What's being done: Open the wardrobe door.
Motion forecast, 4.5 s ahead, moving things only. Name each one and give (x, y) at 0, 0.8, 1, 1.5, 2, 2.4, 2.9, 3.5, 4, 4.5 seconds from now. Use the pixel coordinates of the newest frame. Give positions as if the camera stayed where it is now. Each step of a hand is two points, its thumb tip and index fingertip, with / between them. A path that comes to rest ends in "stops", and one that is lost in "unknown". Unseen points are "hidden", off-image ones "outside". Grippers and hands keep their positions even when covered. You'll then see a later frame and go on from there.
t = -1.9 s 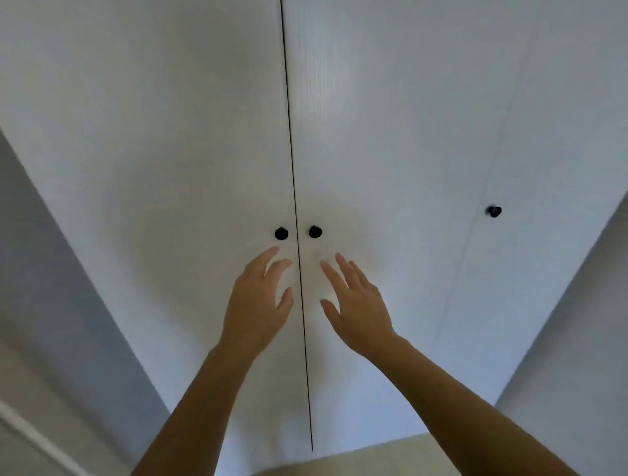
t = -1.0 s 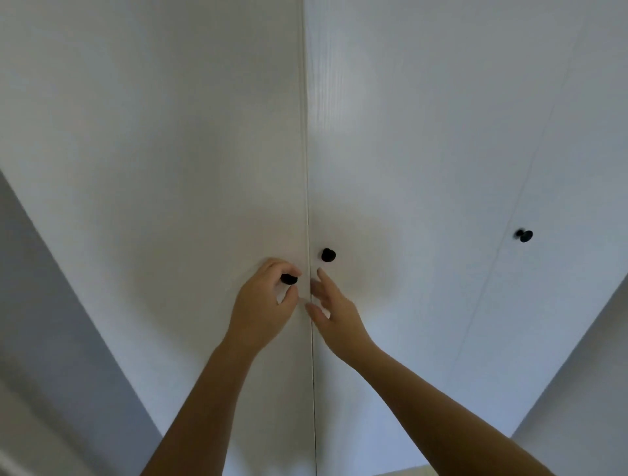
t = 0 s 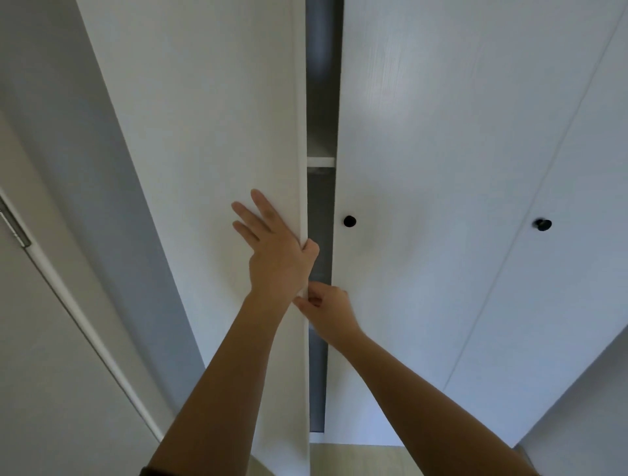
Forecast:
white wardrobe door with black knob: (226, 226) (150, 261) (135, 270) (85, 261) (90, 250) (90, 250) (90, 250) (90, 250) hidden hidden
white wardrobe door with black knob: (432, 216) (432, 216) (432, 216) (432, 216) (432, 216) (432, 216) (432, 216) (421, 219) (431, 233) (477, 248)
left hand: (312, 231)/(251, 191) (123, 330)/(72, 241) (54, 348)/(39, 255) outside outside (194, 301)/(162, 252) (326, 251)/(311, 221) (344, 246)/(337, 246) (362, 276)/(351, 273) (431, 335)/(428, 334)
right hand: (294, 295)/(301, 309) (128, 397)/(140, 402) (79, 407)/(102, 397) outside (53, 420)/(98, 361) (274, 341)/(282, 312) (357, 233)/(354, 216) (338, 188)/(364, 173) (356, 201)/(398, 148) (421, 241)/(487, 172)

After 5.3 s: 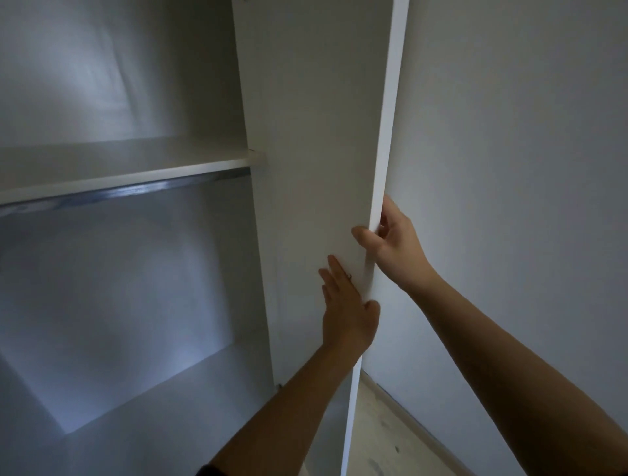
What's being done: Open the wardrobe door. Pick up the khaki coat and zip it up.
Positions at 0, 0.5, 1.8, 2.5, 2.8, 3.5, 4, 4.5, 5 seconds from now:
white wardrobe door with black knob: (316, 216) (345, 203) (485, 458) hidden hidden hidden hidden hidden hidden
left hand: (372, 294)/(330, 256) (414, 284)/(367, 241) outside unknown
right hand: (355, 228)/(352, 196) (409, 208)/(403, 195) outside unknown

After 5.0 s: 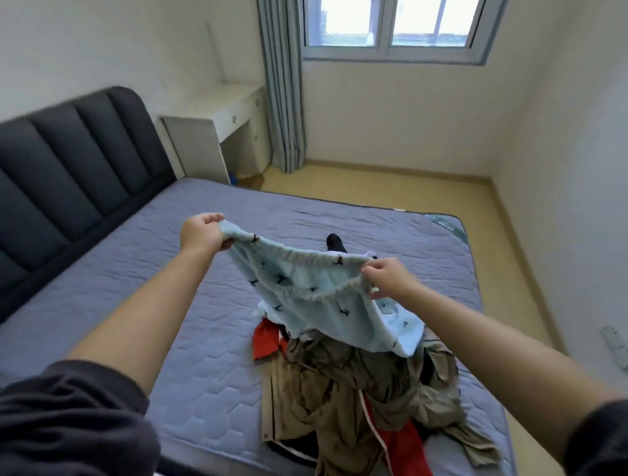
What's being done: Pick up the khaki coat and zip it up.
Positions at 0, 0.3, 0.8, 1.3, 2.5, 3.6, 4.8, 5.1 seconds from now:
light blue penguin-print fleece pants: (319, 294) (233, 233) (222, 323) (219, 356) (210, 364) stops
khaki hooded zip coat: (392, 383) (392, 383) (392, 383) (392, 383) (392, 340) (377, 334) (399, 427) (414, 405)
left hand: (236, 230)/(226, 220) (26, 111)/(25, 87) (163, 291)/(168, 292) (217, 385)/(198, 371) (353, 369)/(327, 363) (330, 351)/(331, 353) (362, 324)/(358, 320) (368, 346)/(368, 351)
right hand: (367, 273)/(364, 286) (197, 131)/(186, 115) (226, 282)/(224, 286) (262, 375)/(253, 371) (385, 442)/(391, 442) (401, 402)/(407, 417) (408, 275)/(392, 280) (440, 248)/(432, 258)

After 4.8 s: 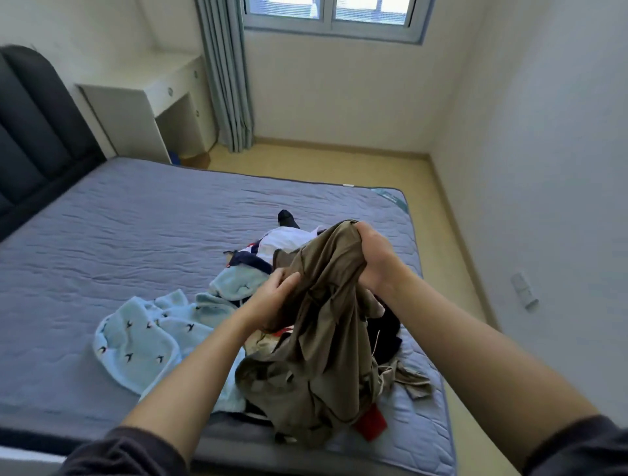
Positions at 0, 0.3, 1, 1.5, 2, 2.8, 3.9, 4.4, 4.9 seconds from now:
khaki hooded zip coat: (319, 334) (334, 317) (316, 318) (370, 299) (322, 318) (348, 296) (364, 303) (304, 304) (310, 317)
left hand: (303, 277)/(301, 276) (311, 299)/(312, 303) (315, 235)/(307, 214) (316, 240)/(328, 239) (364, 216)/(364, 217) (339, 326)/(341, 315) (294, 152)/(287, 169) (192, 156)/(198, 150) (134, 115)/(155, 107)
right hand: (341, 225)/(330, 235) (368, 199)/(360, 207) (347, 250)/(332, 251) (446, 235)/(433, 233) (356, 255)/(349, 234) (394, 177)/(387, 163) (463, 244)/(452, 243) (508, 231)/(483, 188) (438, 264)/(449, 261)

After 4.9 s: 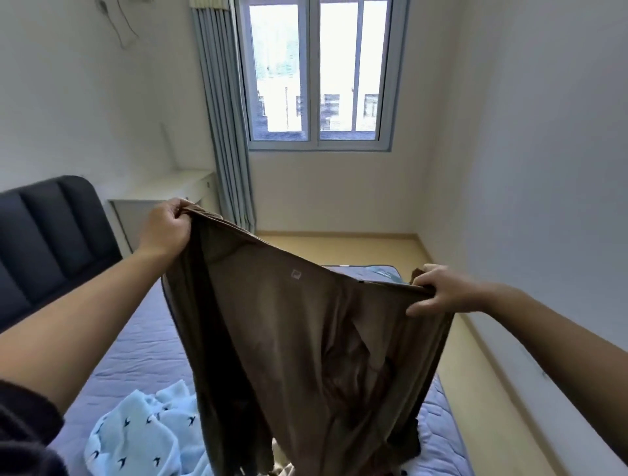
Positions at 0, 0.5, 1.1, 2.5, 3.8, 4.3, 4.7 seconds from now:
khaki hooded zip coat: (309, 358) (325, 355) (316, 365) (314, 435) (324, 426) (322, 426) (320, 430)
left hand: (183, 214)/(196, 208) (225, 221)/(222, 241) (286, 273)/(293, 271) outside outside outside outside
right hand: (409, 306)/(419, 304) (427, 238)/(421, 255) (357, 268)/(355, 266) outside outside outside outside

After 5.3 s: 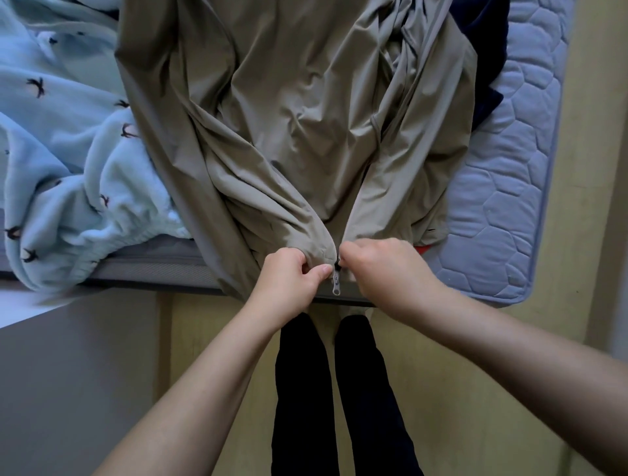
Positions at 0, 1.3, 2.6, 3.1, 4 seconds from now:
khaki hooded zip coat: (299, 123) (301, 100) (319, 112) (326, 104) (322, 79)
left hand: (327, 262)/(305, 278) (342, 198)/(325, 208) (340, 176)/(322, 188) (320, 121)/(319, 134) (212, 6)/outside
right hand: (363, 273)/(362, 267) (375, 138)/(389, 147) (389, 99)/(403, 115) (386, 74)/(395, 92) outside

